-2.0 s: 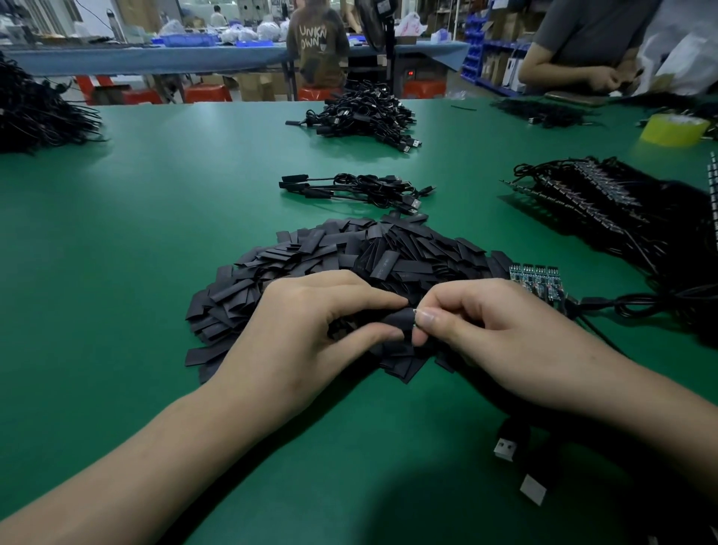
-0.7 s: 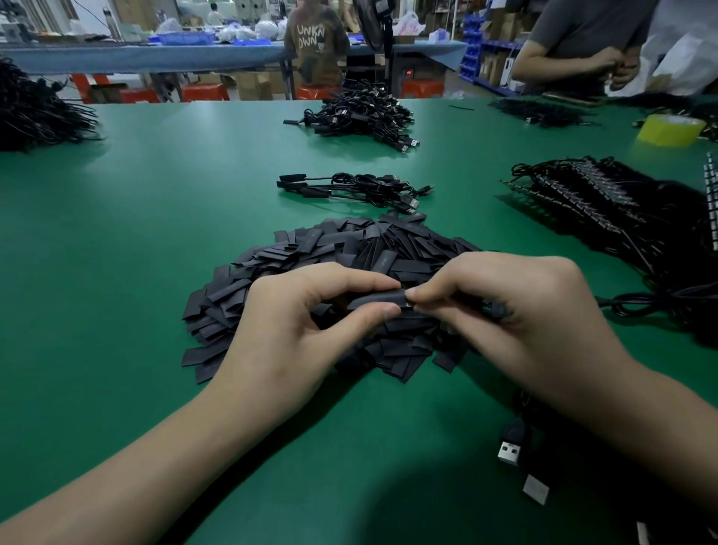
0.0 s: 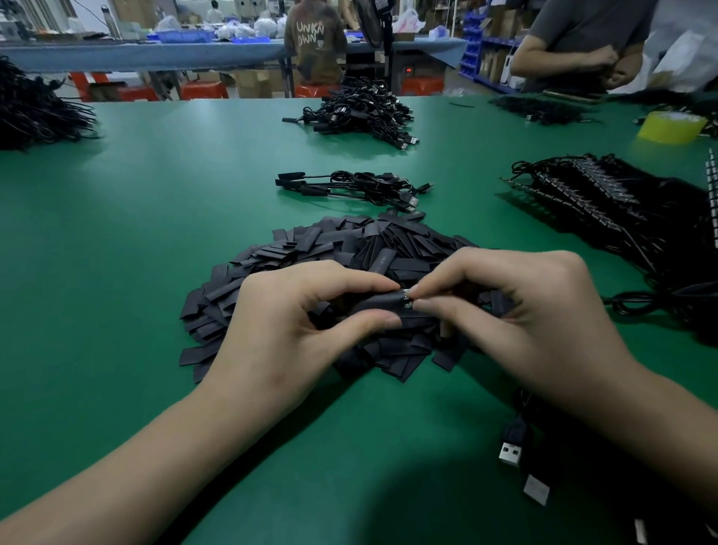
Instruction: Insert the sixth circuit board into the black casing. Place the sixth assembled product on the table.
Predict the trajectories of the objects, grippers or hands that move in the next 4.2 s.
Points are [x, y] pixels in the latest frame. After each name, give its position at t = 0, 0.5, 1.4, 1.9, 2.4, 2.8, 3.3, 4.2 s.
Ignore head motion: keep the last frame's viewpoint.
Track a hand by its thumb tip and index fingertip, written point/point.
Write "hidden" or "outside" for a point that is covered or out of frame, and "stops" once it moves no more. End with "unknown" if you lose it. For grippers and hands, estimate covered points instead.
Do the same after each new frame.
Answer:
black sleeve casing: [378, 301] [370, 296] [388, 275] [391, 268] [392, 271] [370, 261] [382, 125] [300, 178]
small circuit board with USB cable: [407, 299] [404, 295] [419, 274] [419, 279] [419, 283] [404, 286] [413, 132] [323, 178]
left hand: [399, 314]/[393, 282] [388, 302]/[391, 280] [370, 289]/[369, 265] [369, 273]/[365, 244] [365, 270]/[366, 248] [343, 263]/[346, 252] [357, 252]/[369, 268] [335, 309]/[397, 273]
right hand: [418, 302]/[417, 298] [427, 296]/[420, 290] [426, 283]/[426, 291] [425, 278]/[425, 303] [419, 285]/[423, 303] [423, 294]/[422, 308] [424, 129]/[422, 153] [442, 252]/[453, 246]

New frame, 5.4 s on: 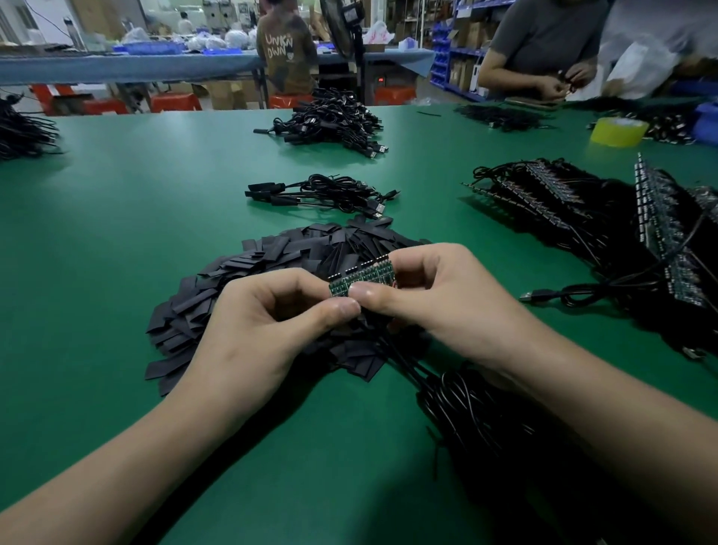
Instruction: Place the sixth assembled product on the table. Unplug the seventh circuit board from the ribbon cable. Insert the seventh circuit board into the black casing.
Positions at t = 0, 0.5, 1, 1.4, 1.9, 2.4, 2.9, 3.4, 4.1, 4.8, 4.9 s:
small circuit board with USB cable: [339, 287] [336, 286] [341, 290] [322, 276] [345, 263] [387, 237] [369, 268] [377, 278] [366, 311] [373, 326] [371, 324]
black sleeve casing: hidden hidden hidden hidden hidden [332, 317] [350, 305] [328, 298] [334, 310] [354, 325] [352, 325]
small circuit board with USB cable: [355, 279] [351, 280] [357, 281] [467, 249] [480, 276] stops
circuit board strip with USB cables: [378, 272] [374, 274] [376, 276] [484, 244] [500, 277] stops
left hand: [357, 309]/[348, 317] [352, 307]/[346, 311] [372, 322]/[354, 318] [343, 295]/[331, 296] [334, 290]/[339, 279] [328, 319]/[328, 316] [354, 318]/[349, 296] [334, 309]/[333, 287] [341, 316]/[333, 298] [351, 336]/[356, 311] [351, 332]/[356, 310]
right hand: [349, 291]/[354, 300] [356, 296]/[346, 293] [358, 293]/[343, 291] [455, 268]/[477, 268] [354, 294]/[356, 322] [382, 269]/[412, 294] [358, 301]/[377, 317] [388, 272]/[431, 308] [373, 306]/[415, 340] [370, 315]/[401, 351] [369, 319]/[388, 354]

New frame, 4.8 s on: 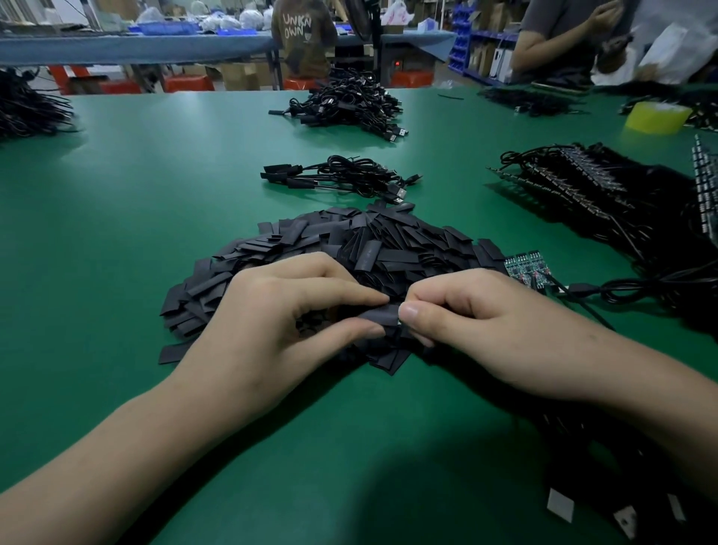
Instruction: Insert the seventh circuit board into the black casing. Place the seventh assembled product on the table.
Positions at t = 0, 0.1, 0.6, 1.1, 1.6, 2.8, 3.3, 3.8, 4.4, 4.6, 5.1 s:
small circuit board with USB cable: [401, 316] [399, 314] [394, 291] [392, 292] [391, 291] [395, 278] [403, 281] [381, 70] [303, 165] [309, 157] hidden
black sleeve casing: [380, 315] [377, 314] [358, 291] [355, 288] [358, 287] [360, 274] [375, 266] [349, 68] [287, 160] [294, 162] [294, 162]
circuit board strip with USB cables: [533, 271] [533, 271] [533, 271] [533, 271] [533, 271] [533, 271] [533, 271] [533, 271] [533, 271] [533, 271] [480, 265]
left hand: [377, 326]/[382, 300] [377, 322]/[382, 298] [373, 302]/[379, 280] [373, 296]/[385, 279] [382, 293]/[387, 279] [379, 288]/[377, 249] [367, 282]/[361, 243] [371, 278]/[371, 224] [374, 279]/[374, 226] [374, 279]/[375, 232] [377, 282]/[384, 235]
right hand: [399, 304]/[431, 344] [397, 309]/[416, 347] [406, 286]/[404, 288] [406, 288]/[402, 290] [399, 292]/[401, 287] [396, 289]/[398, 282] [405, 289]/[409, 291] [378, 62]/[382, 68] [302, 147]/[291, 140] [357, 154]/[346, 148] [516, 266]/[524, 266]

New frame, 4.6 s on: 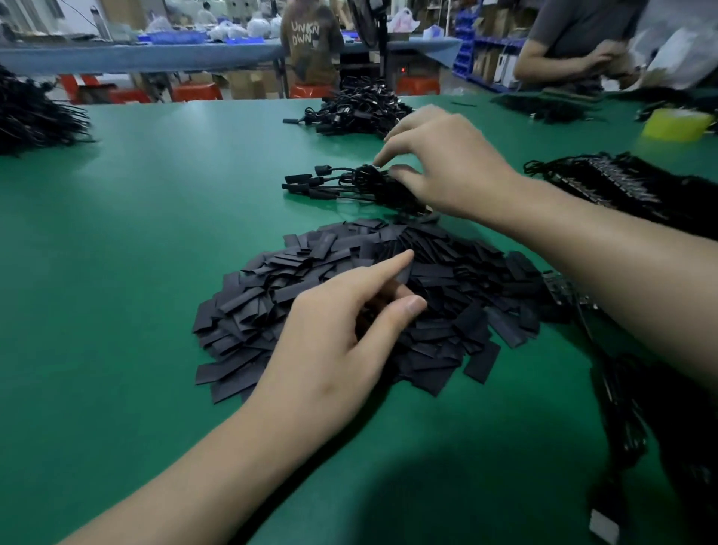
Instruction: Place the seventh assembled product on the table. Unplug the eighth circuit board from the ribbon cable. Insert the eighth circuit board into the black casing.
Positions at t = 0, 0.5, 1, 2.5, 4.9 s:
small circuit board with USB cable: [552, 285] [562, 285] [467, 297] [456, 326] [421, 292]
circuit board strip with USB cables: [568, 290] [523, 286] [470, 282] [456, 310] [617, 176]
left hand: [417, 298]/[416, 249] [427, 303]/[426, 253] [437, 307]/[434, 312] [459, 348]/[445, 342] [422, 297]/[405, 301]
right hand: [387, 167]/[374, 161] [550, 280]/[557, 280] [446, 308]/[448, 290] [441, 326]/[449, 324] [611, 152]/[613, 157]

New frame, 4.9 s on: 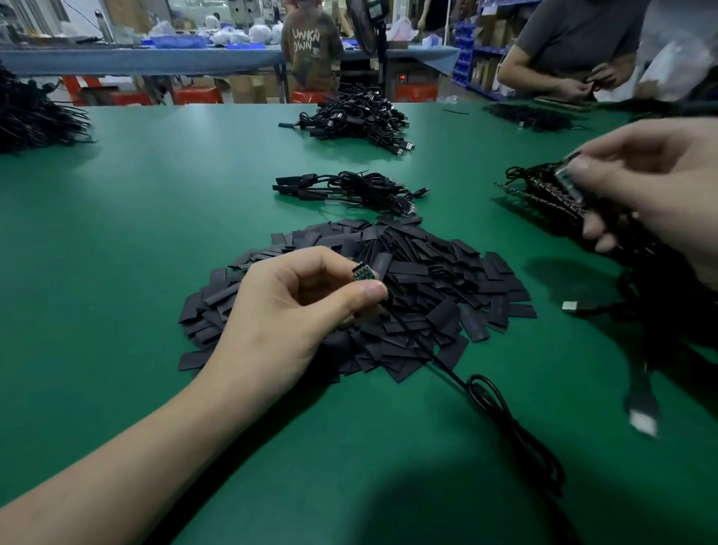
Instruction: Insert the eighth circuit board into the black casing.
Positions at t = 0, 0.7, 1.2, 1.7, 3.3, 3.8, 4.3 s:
small circuit board with USB cable: [365, 275] [407, 250] [424, 255] [404, 276] [404, 321] [412, 328] [417, 342]
black sleeve casing: hidden hidden [383, 314] [386, 314] [376, 320] [385, 330] [395, 340]
circuit board strip with USB cables: [570, 180] [535, 222] [505, 258] stops
left hand: [385, 287]/[371, 292] [379, 317]/[382, 297] [373, 310]/[368, 313] [395, 325]/[388, 297] [386, 323]/[377, 305] unknown
right hand: [560, 158]/[566, 163] [418, 275]/[422, 293] [416, 280]/[412, 299] [397, 298]/[407, 332] [411, 312]/[439, 353] [413, 311]/[434, 355] [411, 321]/[439, 363]

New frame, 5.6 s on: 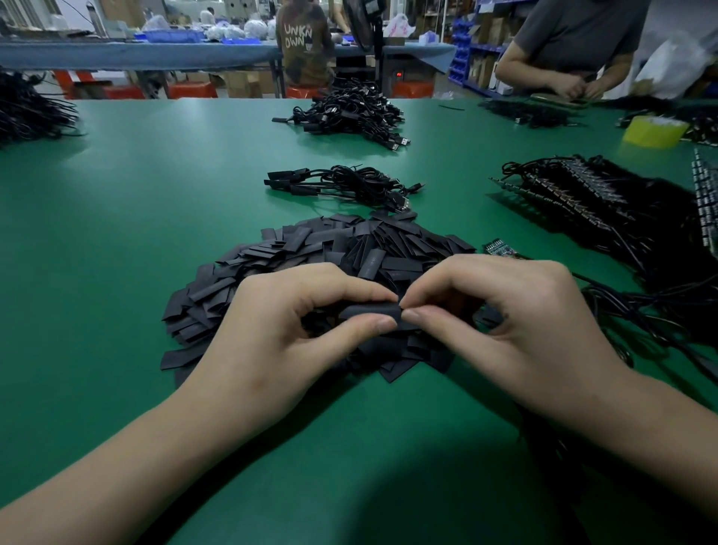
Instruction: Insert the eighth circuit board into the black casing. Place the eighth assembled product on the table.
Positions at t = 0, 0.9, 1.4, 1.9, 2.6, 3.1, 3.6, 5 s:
small circuit board with USB cable: [402, 311] [403, 300] [403, 303] [410, 288] [392, 290] [428, 269] [312, 135] [307, 164]
black sleeve casing: [370, 311] [373, 301] [377, 307] [380, 275] [363, 265] [312, 183] [286, 141] [280, 163]
circuit board strip with USB cables: [500, 249] [500, 249] [500, 249] [500, 249] [500, 249] [500, 249] [500, 249] [374, 275]
left hand: [389, 320]/[394, 296] [387, 310]/[390, 281] [386, 314]/[388, 291] [373, 283]/[361, 250] [381, 291]/[363, 240] [349, 260]/[311, 194] [387, 306]/[375, 299] [374, 283]/[372, 299]
right hand: [412, 308]/[411, 308] [416, 301]/[417, 295] [416, 302]/[417, 294] [412, 294]/[416, 290] [386, 317]/[392, 298] [426, 272]/[433, 294] [329, 126]/[351, 124] [373, 286]/[387, 296]

